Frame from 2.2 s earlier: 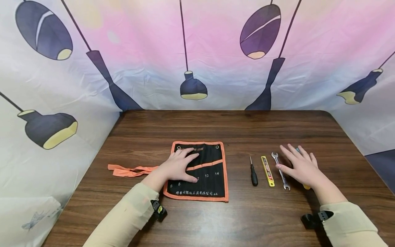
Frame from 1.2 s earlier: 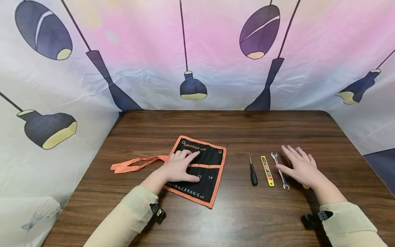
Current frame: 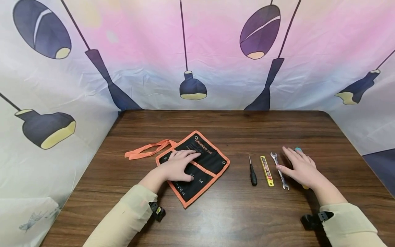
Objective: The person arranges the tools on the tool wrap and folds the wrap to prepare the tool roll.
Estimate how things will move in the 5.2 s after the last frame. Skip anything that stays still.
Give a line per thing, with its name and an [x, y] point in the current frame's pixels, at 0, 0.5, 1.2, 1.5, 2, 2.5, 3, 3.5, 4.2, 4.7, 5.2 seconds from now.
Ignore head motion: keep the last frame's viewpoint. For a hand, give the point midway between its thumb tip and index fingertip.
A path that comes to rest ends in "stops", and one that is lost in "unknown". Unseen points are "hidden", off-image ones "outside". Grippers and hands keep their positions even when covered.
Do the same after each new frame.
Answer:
teal utility knife: [299, 151] [299, 151] [299, 151] [299, 151] [299, 151] [299, 151] [299, 151] [303, 167] [309, 169] [307, 167] [304, 164]
left hand: [192, 165] [191, 167] [188, 166] [187, 165] [187, 165] [186, 165] [191, 168] [191, 169] [193, 169] [193, 173] [192, 172]

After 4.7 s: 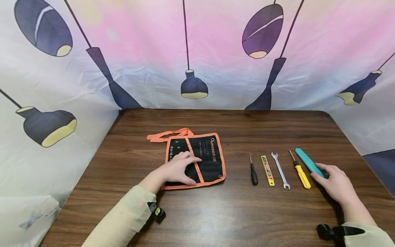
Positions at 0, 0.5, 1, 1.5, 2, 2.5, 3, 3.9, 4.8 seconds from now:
teal utility knife: [311, 167] [308, 163] [303, 157] [297, 153] [288, 152] [284, 153] [272, 154] [254, 164] [237, 177]
left hand: [194, 172] [193, 171] [193, 174] [193, 176] [194, 180] stops
right hand: [310, 168] [309, 166] [304, 161] [295, 157] [283, 156] [276, 156] [267, 158] [251, 165] [232, 176]

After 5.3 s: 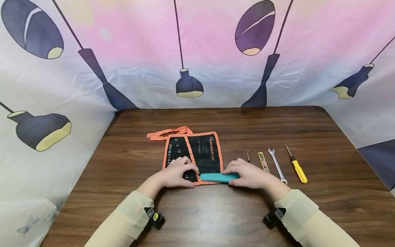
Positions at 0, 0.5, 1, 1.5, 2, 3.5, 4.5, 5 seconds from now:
teal utility knife: [222, 178] [217, 177] [214, 177] [214, 177] [213, 176] [206, 175] stops
right hand: [220, 179] [215, 179] [210, 178] [219, 175] [224, 176] [206, 175] [197, 175] [198, 175]

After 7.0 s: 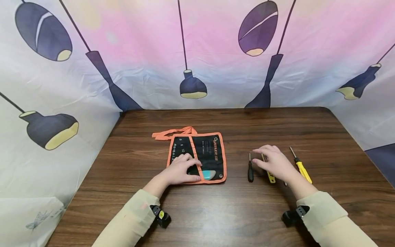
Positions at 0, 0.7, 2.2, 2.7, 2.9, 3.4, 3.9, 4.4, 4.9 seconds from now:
yellow-handled screwdriver: [301, 167] hidden [306, 170] [305, 168] [304, 165] [293, 161] [281, 158] [269, 158] [254, 156]
right hand: [249, 157] [274, 156] [297, 166] [299, 167] [298, 165] [287, 160] [275, 158] [262, 158] [246, 156]

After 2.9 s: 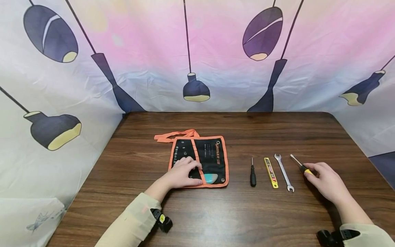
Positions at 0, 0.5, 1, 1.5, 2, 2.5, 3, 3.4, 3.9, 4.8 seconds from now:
yellow-handled screwdriver: [307, 171] [297, 166] [284, 163] [272, 162] [257, 160] [243, 163] [233, 167] [229, 169] [223, 170] [218, 170]
right hand: [301, 170] [290, 165] [278, 163] [264, 162] [249, 161] [235, 164] [225, 168] [219, 171] [213, 172] [218, 170]

